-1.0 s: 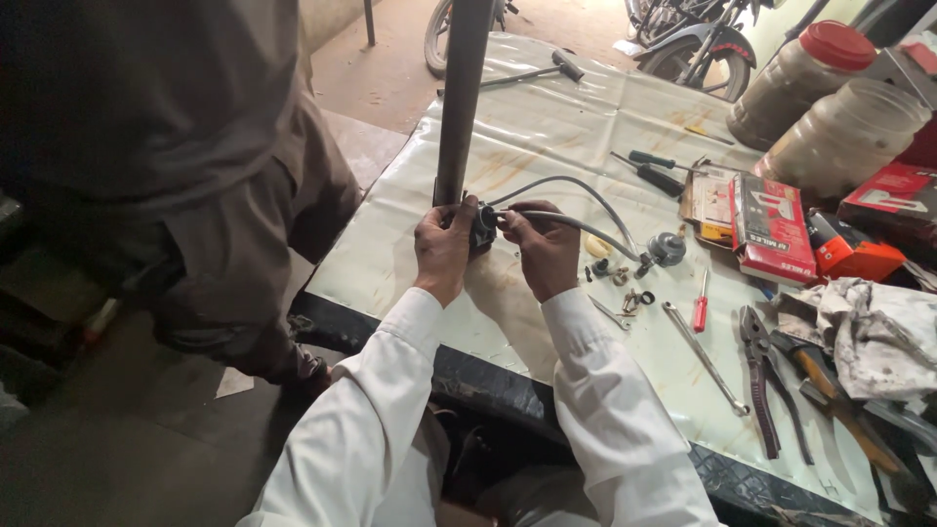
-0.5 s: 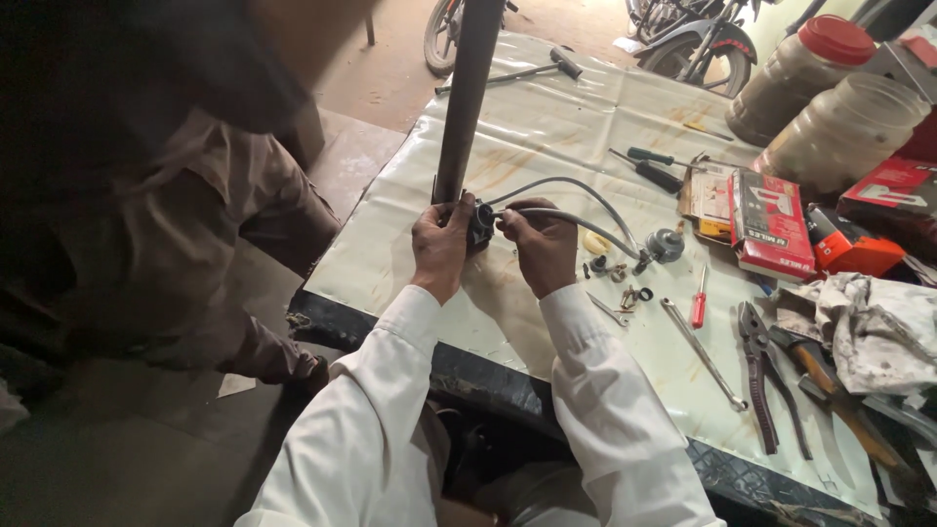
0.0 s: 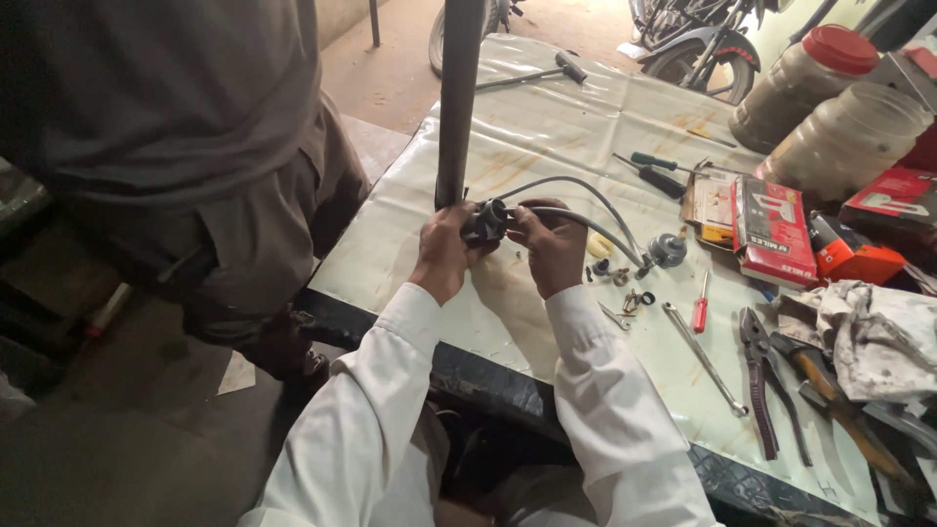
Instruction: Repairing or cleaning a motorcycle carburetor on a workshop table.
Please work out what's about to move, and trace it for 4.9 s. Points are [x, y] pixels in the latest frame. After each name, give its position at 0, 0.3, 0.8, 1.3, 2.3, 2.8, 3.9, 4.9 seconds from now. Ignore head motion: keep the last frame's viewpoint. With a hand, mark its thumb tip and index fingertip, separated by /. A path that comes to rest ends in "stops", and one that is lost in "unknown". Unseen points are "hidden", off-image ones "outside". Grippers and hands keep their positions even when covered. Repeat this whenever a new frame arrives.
dark metal carburetor body: [486, 224] [483, 220] [477, 206] [479, 213] [579, 209] [602, 212] stops
grey air pump hose: [609, 209] [610, 205] [607, 201] [601, 195] [647, 169] [651, 183] [640, 177] [627, 166]
left hand: [468, 200]/[477, 205] [473, 202]/[479, 202] [460, 192]/[472, 193] [464, 195]/[474, 197] [591, 181]/[578, 195] [614, 183]/[584, 195] [624, 314]/[642, 308] [615, 263]/[612, 252]
right hand: [520, 208]/[520, 203] [527, 202]/[528, 197] [524, 206]/[524, 200] [531, 201]/[522, 211] [753, 207]/[755, 212] [744, 217]/[736, 226] [732, 213]/[727, 220] [701, 224]/[699, 231]

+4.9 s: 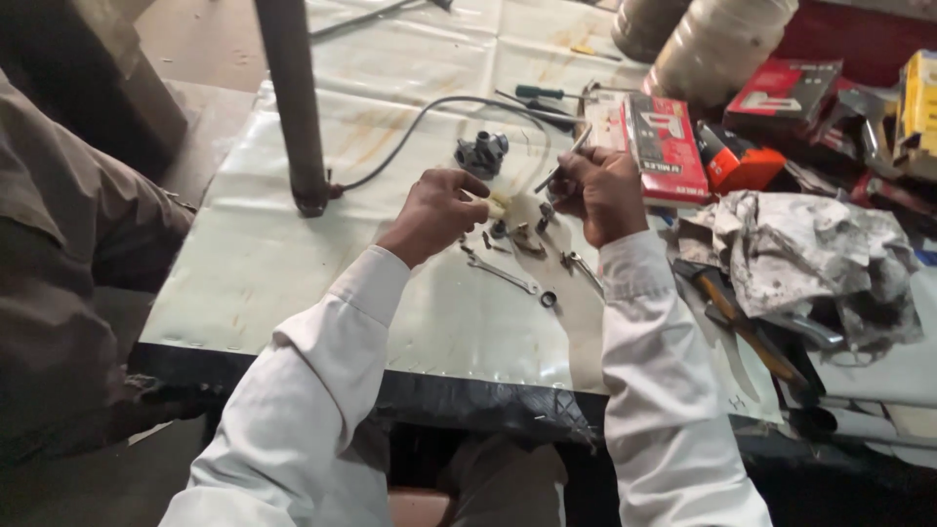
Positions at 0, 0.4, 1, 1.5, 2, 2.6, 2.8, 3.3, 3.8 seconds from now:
grey air pump hose: [480, 100] [471, 98] [475, 100] [457, 97] [459, 95] [466, 106] [467, 106] [463, 95] [463, 93]
tiny brass carburetor jet: hidden hidden hidden [421, 173] [442, 171] [448, 172] [450, 173] [452, 170] hidden
left hand: [487, 209]/[484, 197] [493, 253]/[502, 246] [500, 244]/[493, 241] [414, 172]/[417, 170] [439, 174]/[445, 167] [444, 173]/[451, 172] [446, 176]/[452, 173] [449, 167]/[455, 172] [453, 169]/[459, 173]
right hand: [565, 151]/[564, 159] [551, 158]/[552, 163] [553, 157]/[553, 162] [536, 162]/[539, 161] [508, 153]/[513, 150] [495, 156]/[505, 151] [496, 160]/[506, 155] [496, 159]/[504, 154] [488, 161]/[497, 156]

